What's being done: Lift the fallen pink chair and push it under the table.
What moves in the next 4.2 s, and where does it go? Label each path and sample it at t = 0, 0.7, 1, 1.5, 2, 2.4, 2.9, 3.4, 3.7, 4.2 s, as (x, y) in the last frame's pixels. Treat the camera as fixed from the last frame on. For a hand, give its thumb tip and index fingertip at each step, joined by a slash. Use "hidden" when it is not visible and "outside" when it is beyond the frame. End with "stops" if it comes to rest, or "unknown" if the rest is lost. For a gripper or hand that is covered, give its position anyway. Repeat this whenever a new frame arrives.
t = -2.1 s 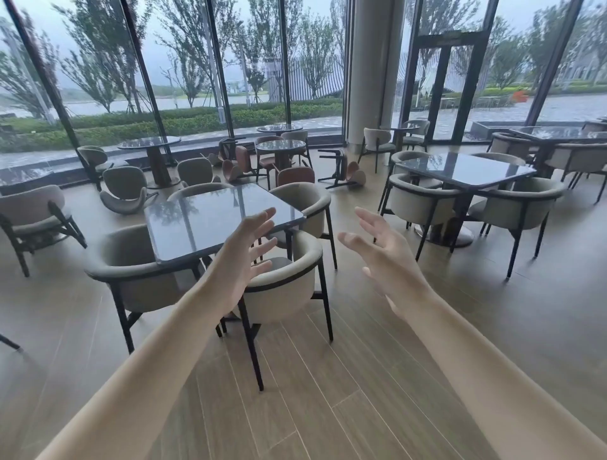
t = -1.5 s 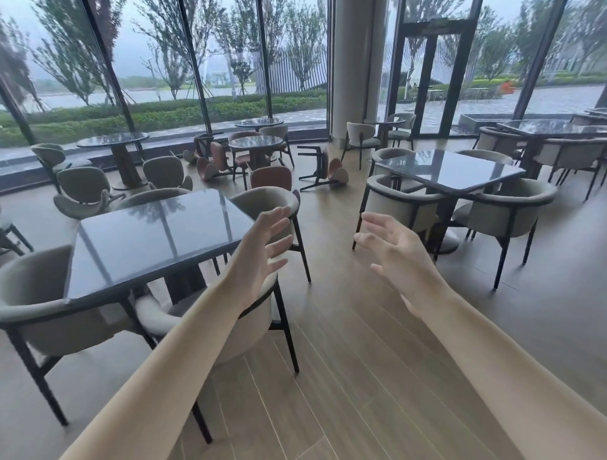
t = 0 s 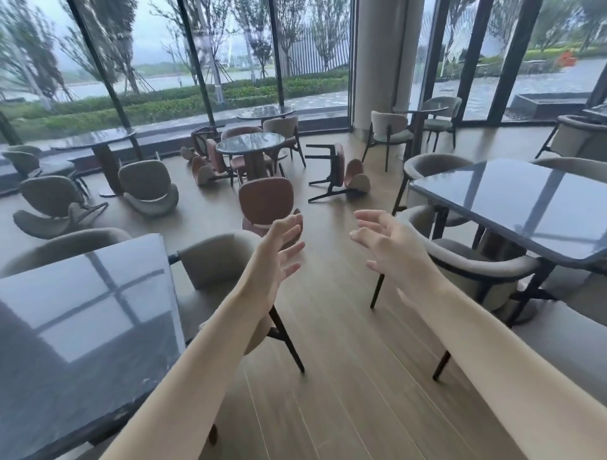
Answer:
pink chair with black legs: (267, 204) (267, 204) (267, 204) (267, 204) (267, 204) (267, 204) (267, 204) (267, 204) (267, 204) (274, 227)
left hand: (301, 218)/(305, 211) (283, 143)/(286, 147) (280, 131)/(285, 135) (285, 124)/(287, 129) (275, 124)/(275, 129) (256, 131)/(258, 136) (251, 160)/(254, 164) (262, 215)/(266, 216) (264, 237)/(266, 242) (265, 240)/(262, 250)
right hand: (351, 226)/(351, 208) (308, 154)/(306, 147) (301, 139)/(300, 134) (301, 131)/(300, 127) (290, 128)/(288, 127) (271, 132)/(270, 131) (266, 161)/(265, 162) (275, 215)/(276, 217) (278, 236)/(282, 244) (281, 240)/(287, 247)

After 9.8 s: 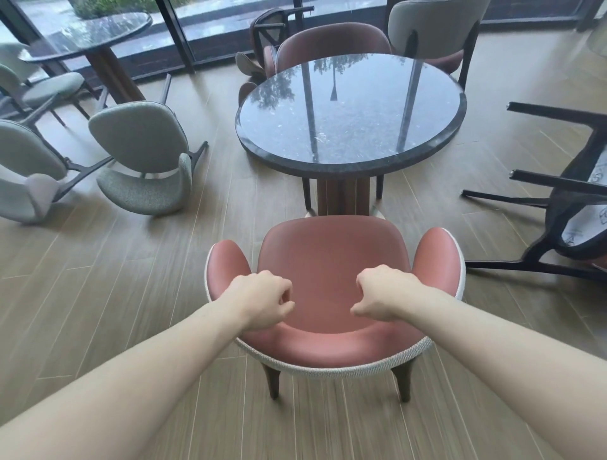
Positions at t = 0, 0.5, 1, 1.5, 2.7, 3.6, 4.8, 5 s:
pink chair with black legs: (332, 299) (314, 298) (317, 299) (311, 293) (220, 279) (203, 270) (208, 279) (207, 280)
left hand: (290, 298)/(283, 302) (237, 265)/(227, 247) (246, 269)/(217, 244) (238, 265)/(212, 260) (158, 239)/(138, 237) (170, 295)/(198, 280) (150, 332)/(169, 317) (148, 337)/(169, 318)
right hand: (357, 304)/(368, 296) (404, 271)/(408, 252) (420, 265)/(440, 228) (409, 255)/(442, 249) (309, 253)/(330, 250) (204, 289)/(230, 264) (236, 332)/(232, 313) (238, 332)/(231, 311)

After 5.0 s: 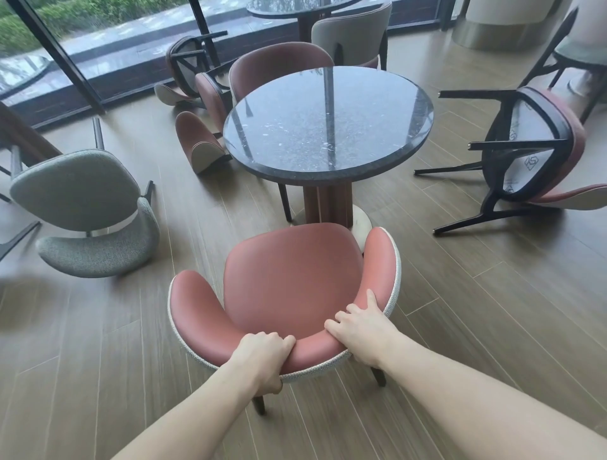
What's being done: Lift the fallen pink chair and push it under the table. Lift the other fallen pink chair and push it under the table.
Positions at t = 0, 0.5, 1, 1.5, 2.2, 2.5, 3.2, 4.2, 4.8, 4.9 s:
pink chair with black legs: (292, 304) (360, 254) stops
left hand: (272, 378)/(281, 352) (293, 294)/(290, 265) (315, 236)/(320, 205) outside outside outside outside outside outside outside
right hand: (358, 337)/(338, 321) (303, 309)/(298, 289) (407, 274)/(393, 250) outside outside outside outside outside outside outside

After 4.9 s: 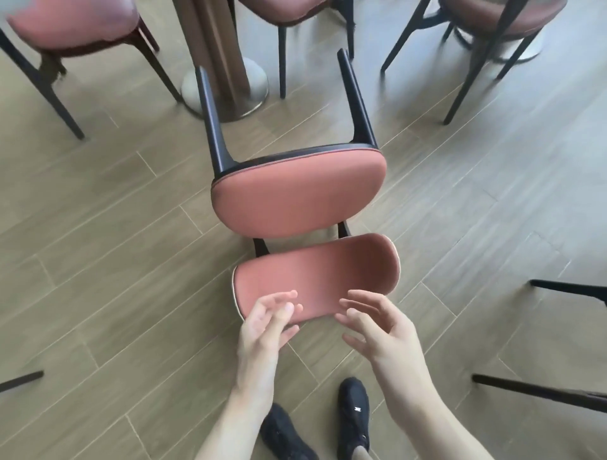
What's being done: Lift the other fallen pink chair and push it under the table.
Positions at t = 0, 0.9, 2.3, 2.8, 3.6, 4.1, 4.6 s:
pink chair with black legs: (303, 211) (307, 241) (295, 237) (270, 183) (250, 103) (247, 101) (242, 100)
left hand: (294, 307)/(298, 300) (293, 308)/(298, 312) (286, 324)/(276, 337) (248, 279)/(240, 299) (224, 168)/(219, 155) (214, 63)/(209, 54) (161, 38)/(146, 32)
right hand: (347, 312)/(345, 296) (320, 296)/(322, 304) (350, 299)/(357, 324) (335, 296)/(322, 245) (283, 122)/(274, 102) (280, 106)/(267, 85) (271, 47)/(280, 54)

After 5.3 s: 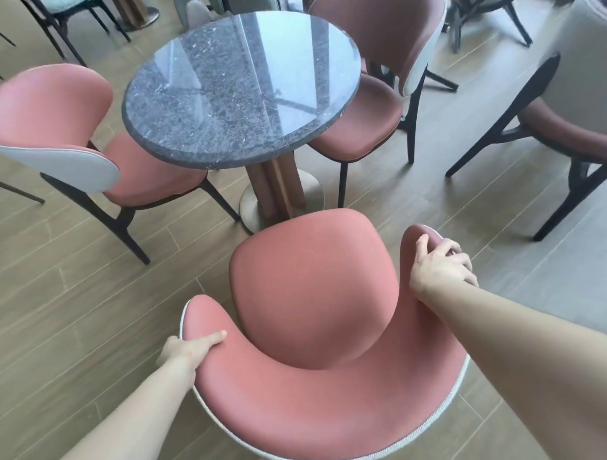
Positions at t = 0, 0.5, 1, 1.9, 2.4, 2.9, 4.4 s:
pink chair with black legs: (104, 161) (104, 161) (104, 161) (104, 161) (104, 161) (104, 161) (112, 144)
pink chair with black legs: (321, 332) (311, 323) (224, 297) (106, 286) (69, 265) (29, 266) outside
left hand: (228, 340)/(190, 349) (209, 334)/(193, 338) (145, 264)/(139, 264) (78, 216)/(78, 210) (65, 194)/(59, 189) (4, 218)/(33, 205) outside
right hand: (427, 274)/(427, 234) (402, 291)/(423, 234) (311, 306)/(356, 263) (149, 334)/(202, 318) (91, 328)/(130, 332) (30, 313)/(59, 314) outside

